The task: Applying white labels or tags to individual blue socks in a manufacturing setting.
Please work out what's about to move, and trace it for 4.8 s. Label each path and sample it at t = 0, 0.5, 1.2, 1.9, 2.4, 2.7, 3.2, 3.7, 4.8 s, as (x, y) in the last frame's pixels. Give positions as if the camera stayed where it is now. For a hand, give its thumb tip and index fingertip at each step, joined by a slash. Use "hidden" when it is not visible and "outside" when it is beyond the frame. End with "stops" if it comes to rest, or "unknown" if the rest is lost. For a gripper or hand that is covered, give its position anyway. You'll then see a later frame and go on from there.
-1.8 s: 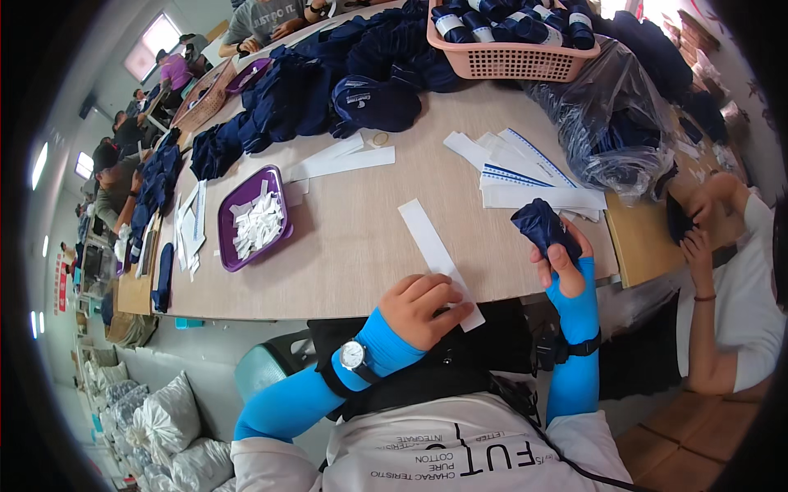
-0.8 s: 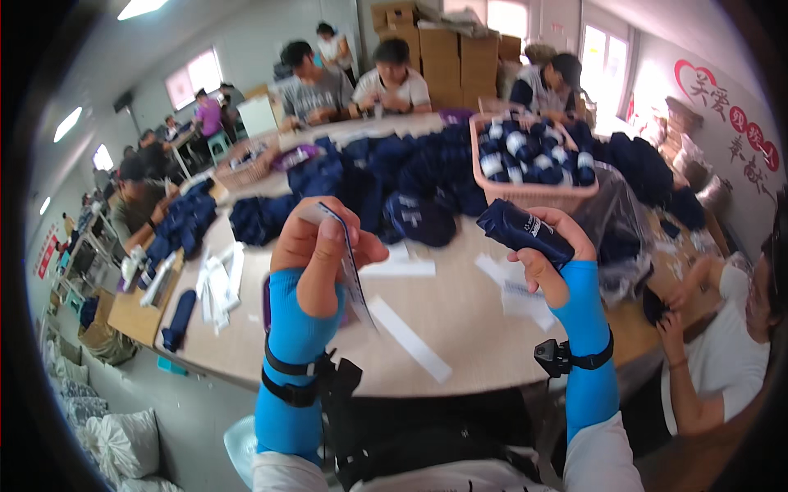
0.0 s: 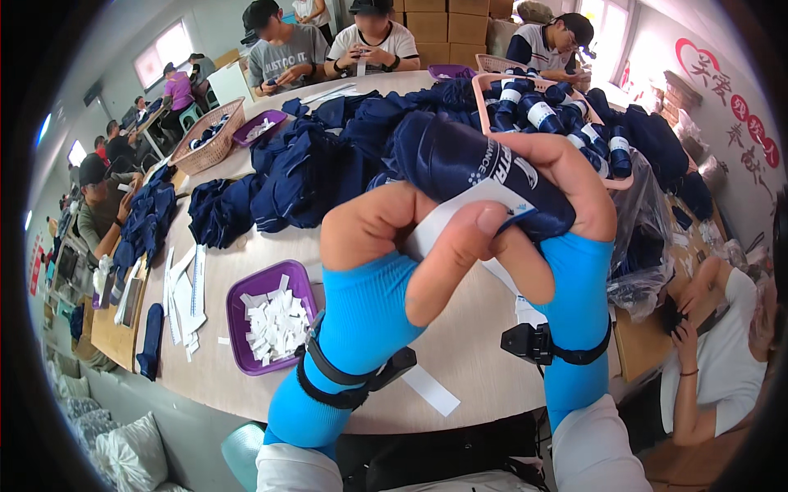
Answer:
rolled navy sock and eye mask bundle: (483, 175) (482, 175) (472, 172) (486, 177) (501, 166) (555, 149) (471, 282) (497, 250) (508, 231)
white paper label with blue trim: (462, 219) (463, 204) (456, 198) (454, 216) (474, 206) (533, 213) (446, 162) (503, 182) (475, 291)
left hand: (492, 210)/(463, 238) (481, 196)/(455, 235) (479, 193)/(452, 228) (487, 217)/(460, 208) (501, 211)/(452, 173) (503, 268)/(521, 324) (427, 184)/(445, 196) (505, 310)/(496, 183) (471, 267)/(499, 244)
right hand: (479, 219)/(491, 145) (486, 217)/(493, 148) (476, 220)/(476, 138) (493, 200)/(488, 143) (496, 174)/(503, 138) (543, 154)/(559, 123) (461, 311)/(459, 248) (489, 265)/(490, 218) (480, 276)/(503, 195)

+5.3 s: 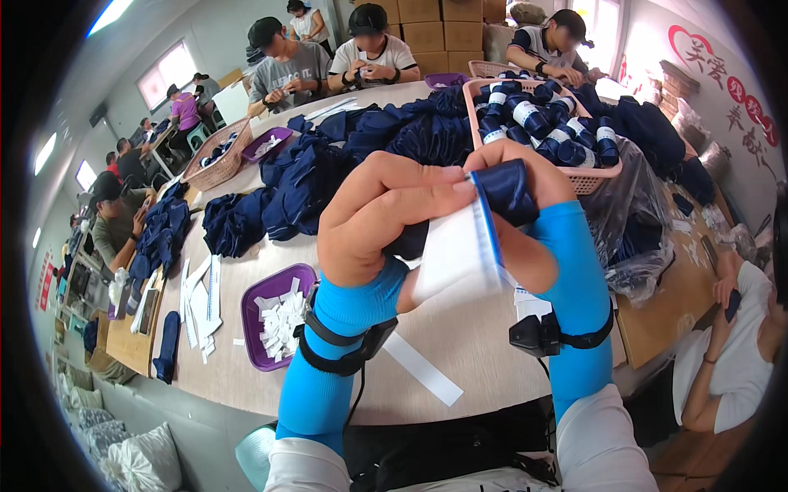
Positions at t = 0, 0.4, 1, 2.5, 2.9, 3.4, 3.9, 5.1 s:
rolled navy sock and eye mask bundle: (474, 203) (464, 225) (487, 227) (490, 252) (488, 255) (480, 251) (486, 236) (561, 111)
white paper label with blue trim: (459, 246) (448, 252) (464, 261) (486, 255) (484, 257) (479, 253) (469, 226) (556, 105)
left hand: (470, 257)/(466, 200) (463, 267)/(458, 197) (468, 277)/(462, 225) (477, 304)/(477, 251) (467, 281)/(470, 268) (438, 251)/(458, 234) (458, 243)/(465, 224) (395, 194)/(408, 191)
right hand: (450, 223)/(473, 179) (462, 275)/(474, 173) (456, 326)/(484, 182) (447, 318)/(480, 217) (464, 293)/(473, 229) (458, 286)/(472, 222) (471, 266)/(479, 207) (543, 124)/(568, 100)

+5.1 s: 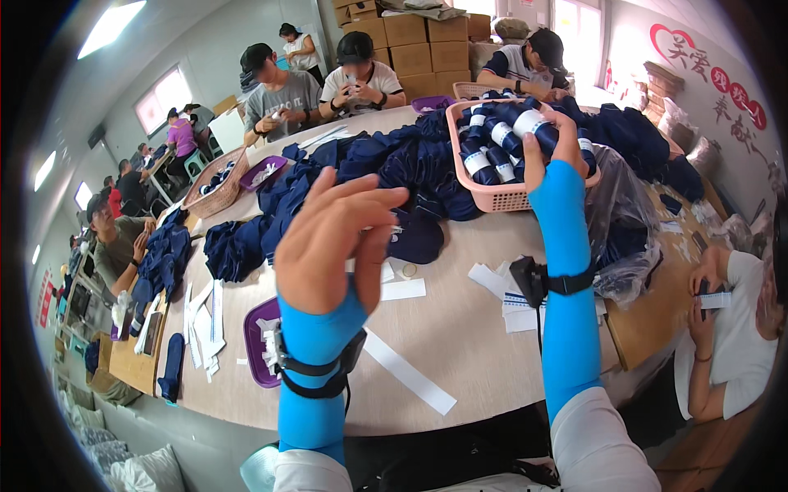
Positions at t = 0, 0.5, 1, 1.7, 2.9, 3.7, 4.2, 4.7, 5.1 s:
rolled navy sock and eye mask bundle: (536, 128) (553, 123) hidden hidden hidden hidden hidden hidden hidden
white paper label with blue trim: (531, 123) (553, 119) hidden hidden hidden hidden hidden hidden hidden
white paper label strip: (408, 373) (408, 373) (408, 373) (462, 324) (549, 342) stops
flat navy sock: hidden hidden hidden hidden hidden (340, 205) (452, 247) (423, 349) (437, 350)
left hand: (379, 218)/(389, 215) (283, 272)/(290, 262) (293, 333)/(305, 316) (487, 375)/(468, 347) (493, 322)/(492, 309) (481, 336)/(484, 326) (463, 342)/(474, 331) (401, 301)/(401, 297) (446, 344)/(426, 313)
right hand: (519, 142)/(543, 117) (539, 157)/(548, 114) (699, 258)/(722, 170) (501, 393)/(491, 375) (360, 245)/(345, 227) (355, 199)/(356, 195) (494, 175)/(493, 181) (468, 335)/(458, 311) (484, 389)/(475, 356)

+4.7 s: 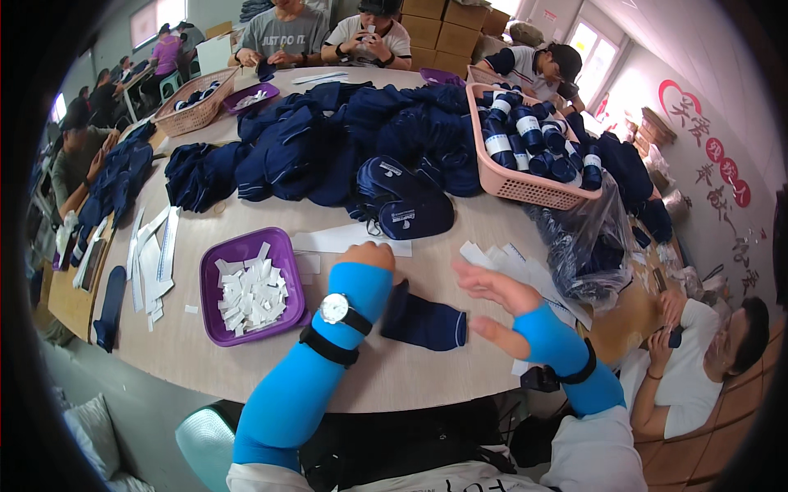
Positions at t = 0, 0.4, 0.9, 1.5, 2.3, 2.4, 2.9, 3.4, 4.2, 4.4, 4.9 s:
flat navy sock: (422, 322) (427, 324) (445, 348) (432, 343) stops
left hand: (381, 265)/(379, 260) (428, 319)/(409, 282) (412, 329)/(413, 316) (392, 314)/(400, 289) (384, 330)/(387, 281) (386, 330)/(389, 280) (407, 327)/(403, 282) (388, 329)/(389, 279) (410, 336)/(403, 284) unknown
right hand: (476, 314)/(466, 286) (458, 371)/(454, 335) (443, 412)/(447, 379) (431, 384)/(441, 380) (425, 397)/(425, 384) (427, 385)/(429, 373) (437, 374)/(437, 368) (437, 372)/(435, 365) (445, 377)/(438, 367) stops

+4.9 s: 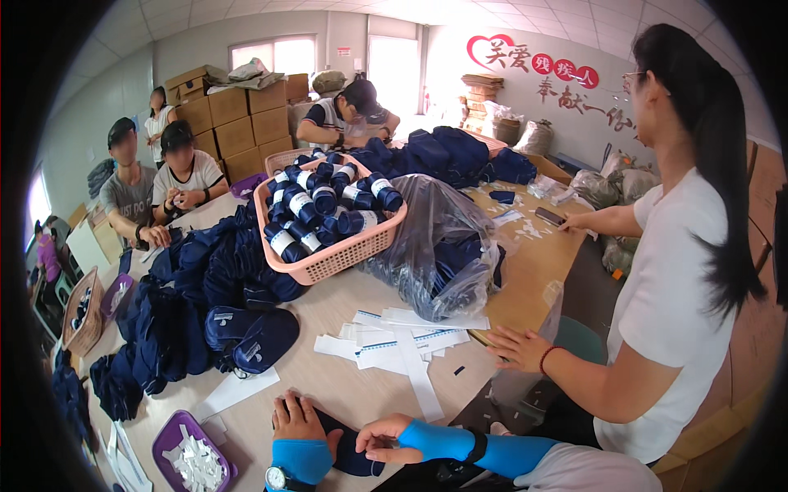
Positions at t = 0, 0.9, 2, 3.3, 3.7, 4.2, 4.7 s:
left hand: (338, 436)/(300, 399) (335, 435)/(300, 400) (353, 422)/(312, 392) (350, 411)/(330, 384) (336, 401)/(319, 377) (343, 407)/(327, 381) (343, 409)/(330, 385)
right hand: (370, 458)/(360, 451) (371, 458)/(362, 453) (385, 444)/(377, 439) (387, 448)/(378, 443) (384, 445)/(376, 439) (391, 448)/(383, 443) (392, 448)/(384, 443)

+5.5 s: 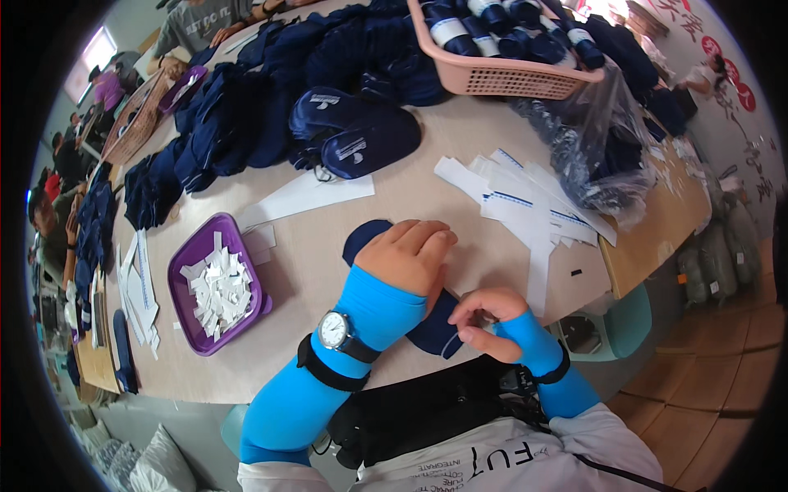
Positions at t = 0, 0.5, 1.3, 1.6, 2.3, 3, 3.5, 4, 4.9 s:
left hand: (435, 265)/(450, 240) (561, 412)/(569, 34) (546, 31)/outside (567, 175)/(496, 14) (455, 171)/(390, 91) (571, 253)/(556, 63) (545, 211)/(512, 142) (511, 177)/(489, 175) (578, 242)/(513, 224)

